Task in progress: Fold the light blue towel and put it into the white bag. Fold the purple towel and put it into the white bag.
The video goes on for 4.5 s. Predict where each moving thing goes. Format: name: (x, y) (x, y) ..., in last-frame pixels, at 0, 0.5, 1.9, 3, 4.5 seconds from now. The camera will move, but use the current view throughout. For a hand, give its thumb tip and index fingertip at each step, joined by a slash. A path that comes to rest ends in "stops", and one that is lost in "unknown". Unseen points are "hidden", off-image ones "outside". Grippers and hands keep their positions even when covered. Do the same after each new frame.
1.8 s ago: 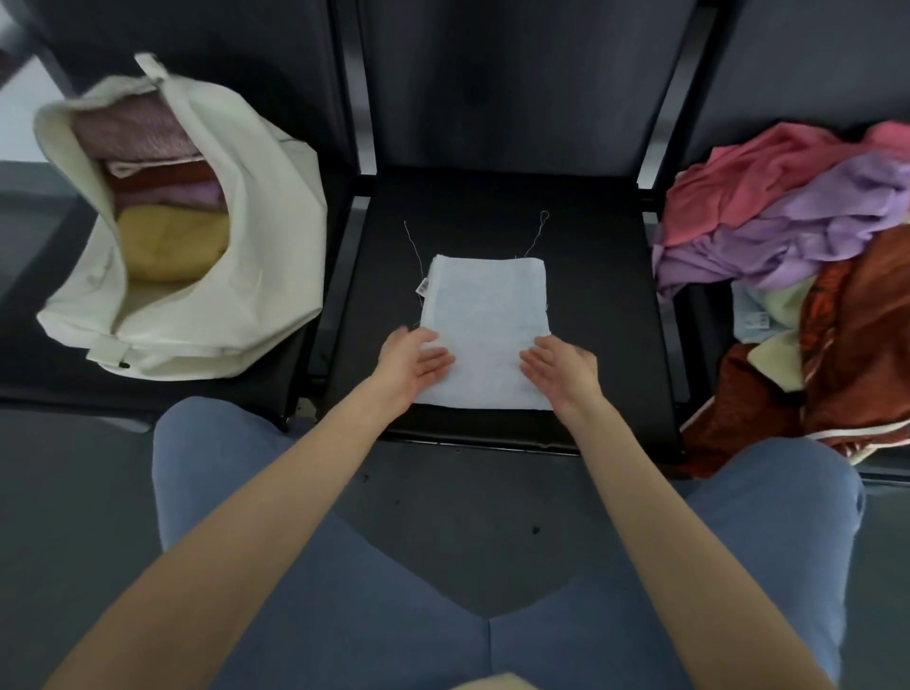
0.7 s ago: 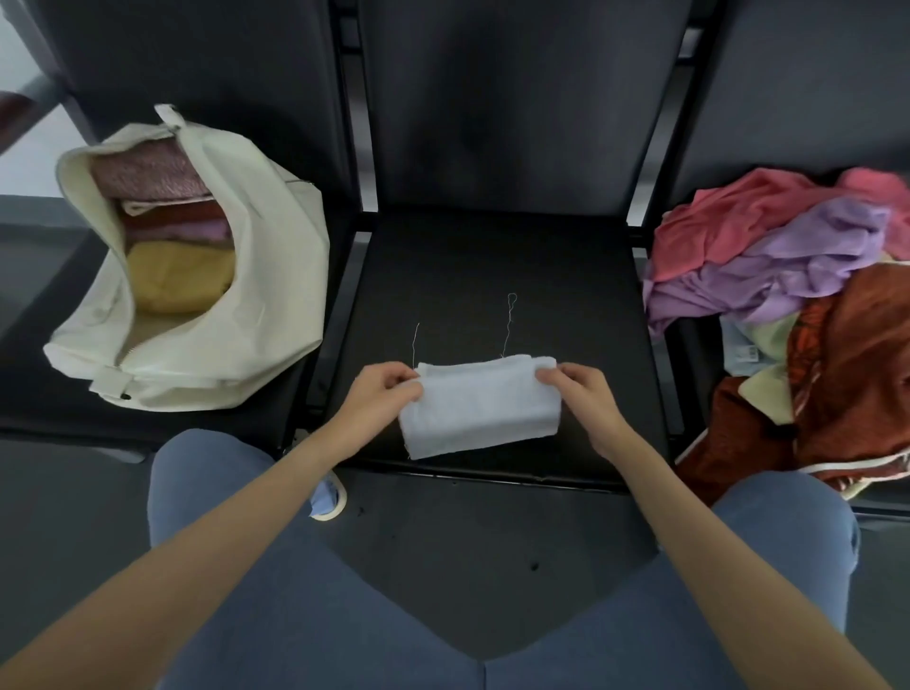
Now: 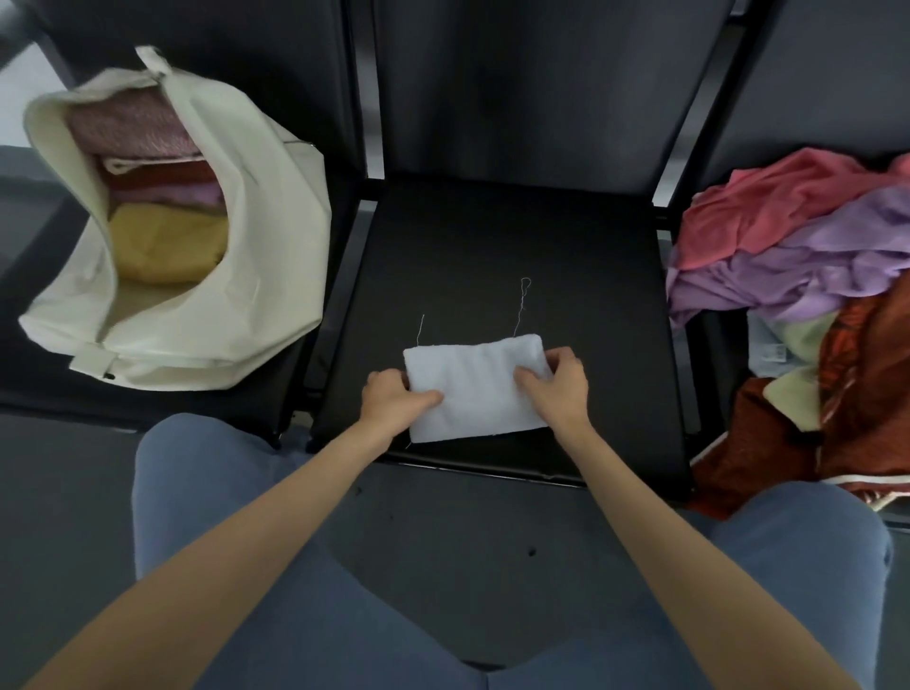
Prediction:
light blue towel: (476, 388) (283, 269) (142, 225) (165, 230) (165, 230)
purple towel: (803, 265) (803, 265) hidden hidden (866, 252)
left hand: (441, 394)/(424, 392) (208, 258)/(191, 248) (93, 196)/(91, 214) (17, 180)/outside (807, 278)/(801, 258)
right hand: (522, 369)/(537, 363) (341, 280)/(376, 240) (197, 216)/(172, 184) (214, 210)/(197, 178) (895, 259)/(900, 238)

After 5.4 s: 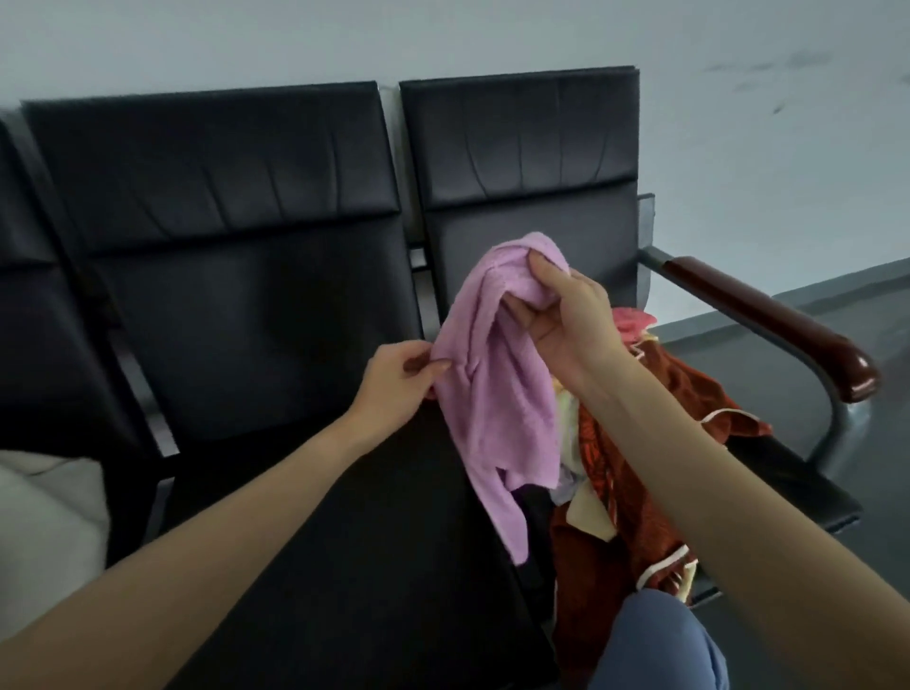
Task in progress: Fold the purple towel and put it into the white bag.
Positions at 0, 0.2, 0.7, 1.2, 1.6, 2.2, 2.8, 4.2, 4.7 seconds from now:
purple towel: (500, 377) (403, 420) (304, 561) (309, 606) (304, 618) (318, 612) (284, 634) (319, 622) (369, 596)
left hand: (449, 362)/(453, 362) (344, 363)/(342, 358) (194, 604)/(168, 605) outside outside (204, 542)/(187, 555) (241, 577)/(243, 567) outside outside
right hand: (528, 260)/(513, 260) (477, 275)/(470, 275) (406, 576)/(409, 580) (428, 627)/(437, 658) (388, 574)/(390, 573) (371, 583)/(371, 575) (278, 584)/(277, 569) (329, 524)/(328, 510) (415, 473)/(414, 461)

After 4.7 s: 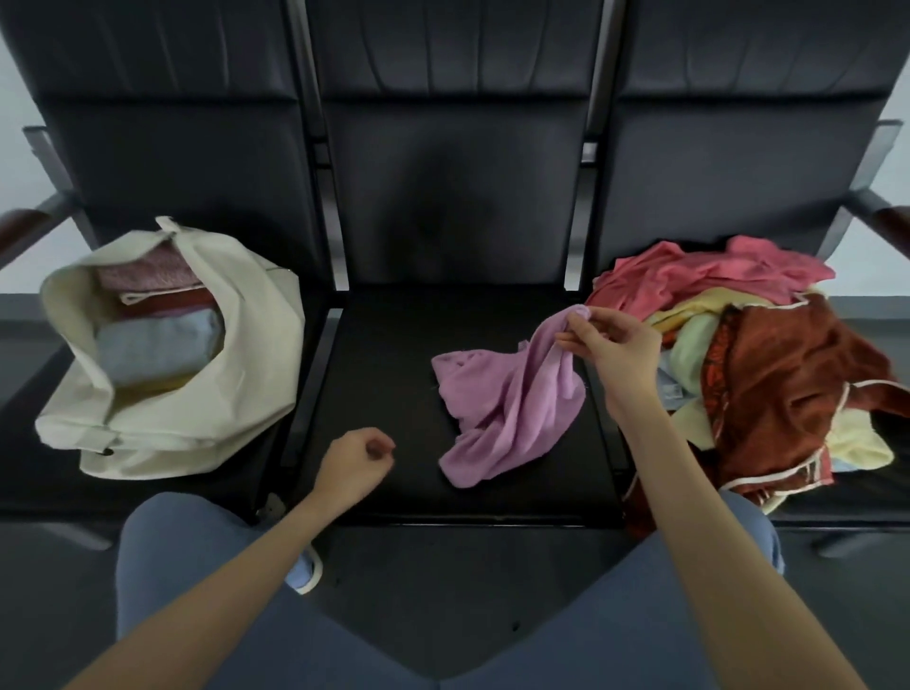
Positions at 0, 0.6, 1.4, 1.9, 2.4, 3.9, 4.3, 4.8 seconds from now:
purple towel: (512, 398) (525, 406) (510, 342) (483, 341) (474, 249) (443, 397) (440, 396) (455, 406)
left hand: (389, 460)/(396, 451) (450, 457)/(446, 462) (310, 230)/(329, 228) (310, 208)/(326, 206) (293, 211)/(322, 205) (539, 453)/(520, 463) (505, 453)/(496, 451) (498, 462)/(490, 465)
right hand: (572, 319)/(572, 312) (624, 337)/(623, 331) (733, 233)/(730, 235) (658, 229)/(656, 233) (618, 230)/(619, 230) (575, 422)/(570, 439) (547, 358)/(566, 353) (547, 302)/(551, 312)

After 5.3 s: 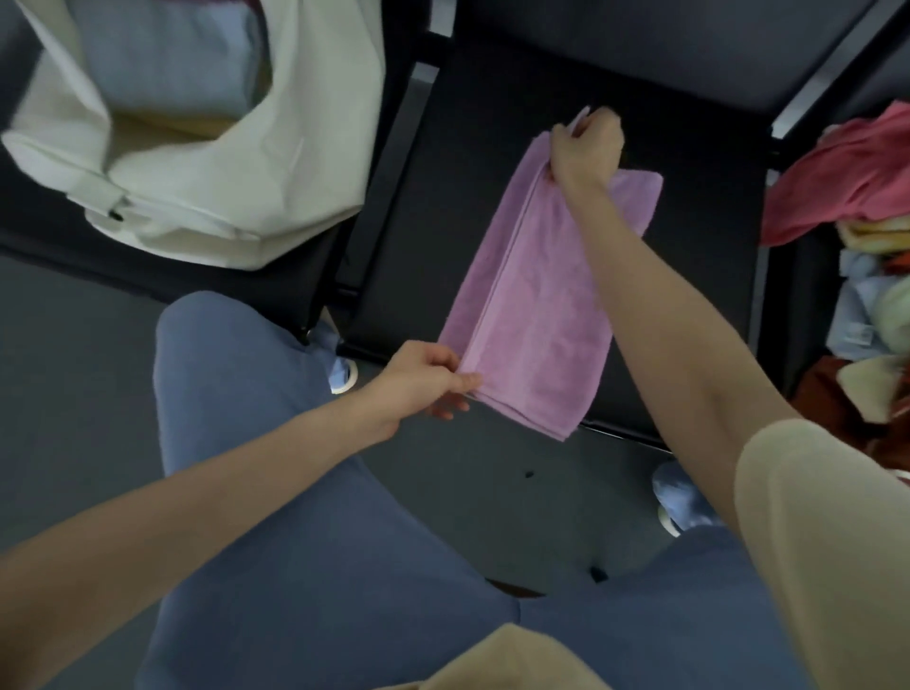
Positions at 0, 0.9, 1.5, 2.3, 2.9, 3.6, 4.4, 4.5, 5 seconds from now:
purple towel: (547, 292) (551, 299) (588, 327) (576, 289) (579, 338) (572, 312) (406, 187) (311, 99) outside
left hand: (479, 381)/(465, 382) (460, 358)/(432, 352) (480, 361)/(484, 344) (492, 339)/(503, 318) (492, 380)/(483, 368) (517, 271)/(486, 243) (348, 174)/(316, 145) (261, 96)/(220, 55) outside
right hand: (566, 122)/(575, 118) (574, 388)/(596, 390) (623, 403)/(624, 391) (590, 371)/(600, 320) (628, 381)/(634, 390) (630, 276)/(621, 309) (474, 167)/(501, 166) (412, 112)/(435, 108) outside

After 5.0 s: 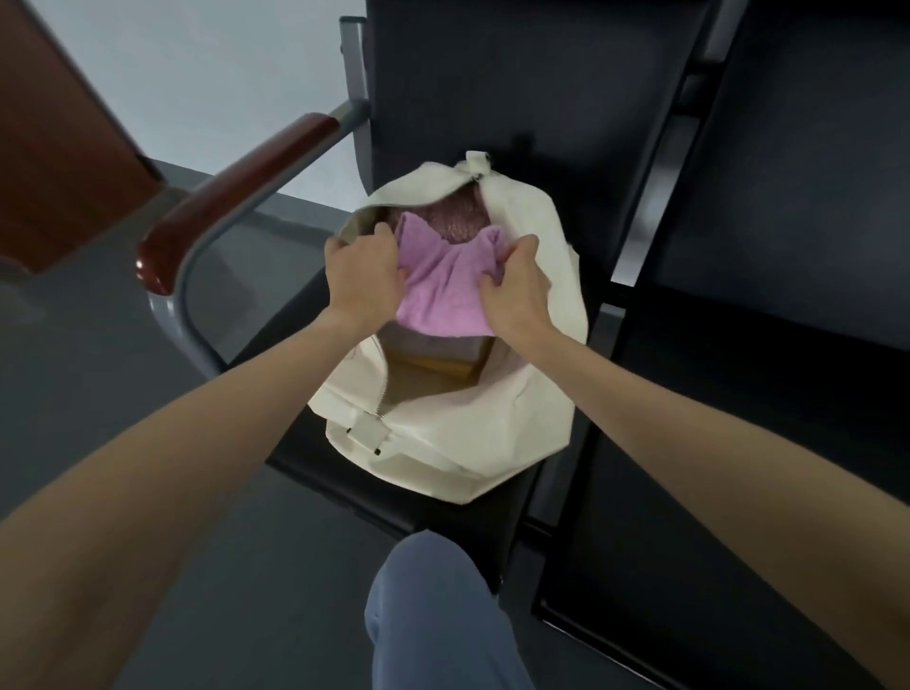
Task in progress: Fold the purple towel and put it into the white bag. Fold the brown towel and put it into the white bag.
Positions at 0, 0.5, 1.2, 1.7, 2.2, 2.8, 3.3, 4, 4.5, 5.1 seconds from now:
purple towel: (448, 282) (417, 289) (436, 302) (421, 298) stops
brown towel with white trim: outside outside outside outside outside outside outside outside (871, 562) (846, 580)
left hand: (398, 254)/(389, 247) (383, 266)/(367, 271) (405, 293)/(399, 264) (887, 333)/(886, 287) outside outside outside (835, 473)/(811, 474) (679, 520)/(620, 488) (702, 527)/(686, 511)
right hand: (486, 269)/(503, 256) (457, 297)/(466, 245) (530, 326)/(500, 289) outside outside outside outside outside outside outside

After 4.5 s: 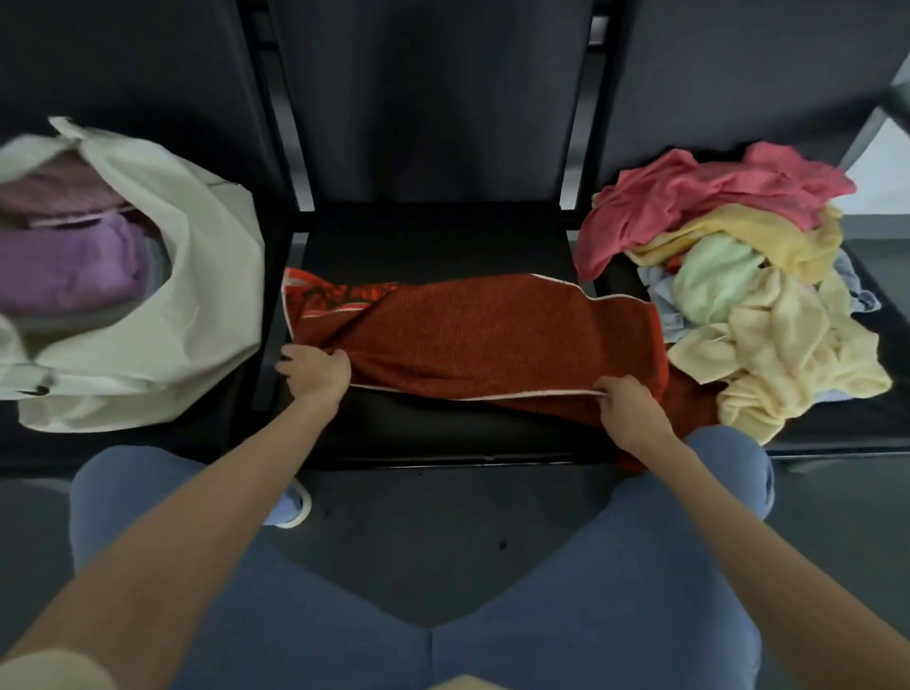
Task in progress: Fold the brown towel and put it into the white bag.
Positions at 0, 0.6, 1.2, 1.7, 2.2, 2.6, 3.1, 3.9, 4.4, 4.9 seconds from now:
brown towel with white trim: (483, 339) (449, 348) (451, 349) (492, 338) (492, 342) (483, 353) (468, 344) (490, 319) (471, 264) (454, 183)
left hand: (336, 357)/(296, 355) (328, 350)/(319, 345) (297, 288)/(300, 306) (473, 307)/(481, 316) (482, 334)/(497, 332) (376, 392)/(379, 387) (368, 362)/(368, 362) (263, 247)/(295, 241) (262, 91)/(288, 97) (288, 194)/(315, 186)
right hand: (605, 397)/(593, 394) (490, 407)/(474, 374) (501, 367)/(493, 348) (487, 356)/(484, 351) (494, 344)/(494, 326) (505, 322)/(507, 310) (559, 275)/(559, 266) (691, 192)/(701, 186) (665, 132)/(670, 132) (617, 229)/(624, 218)

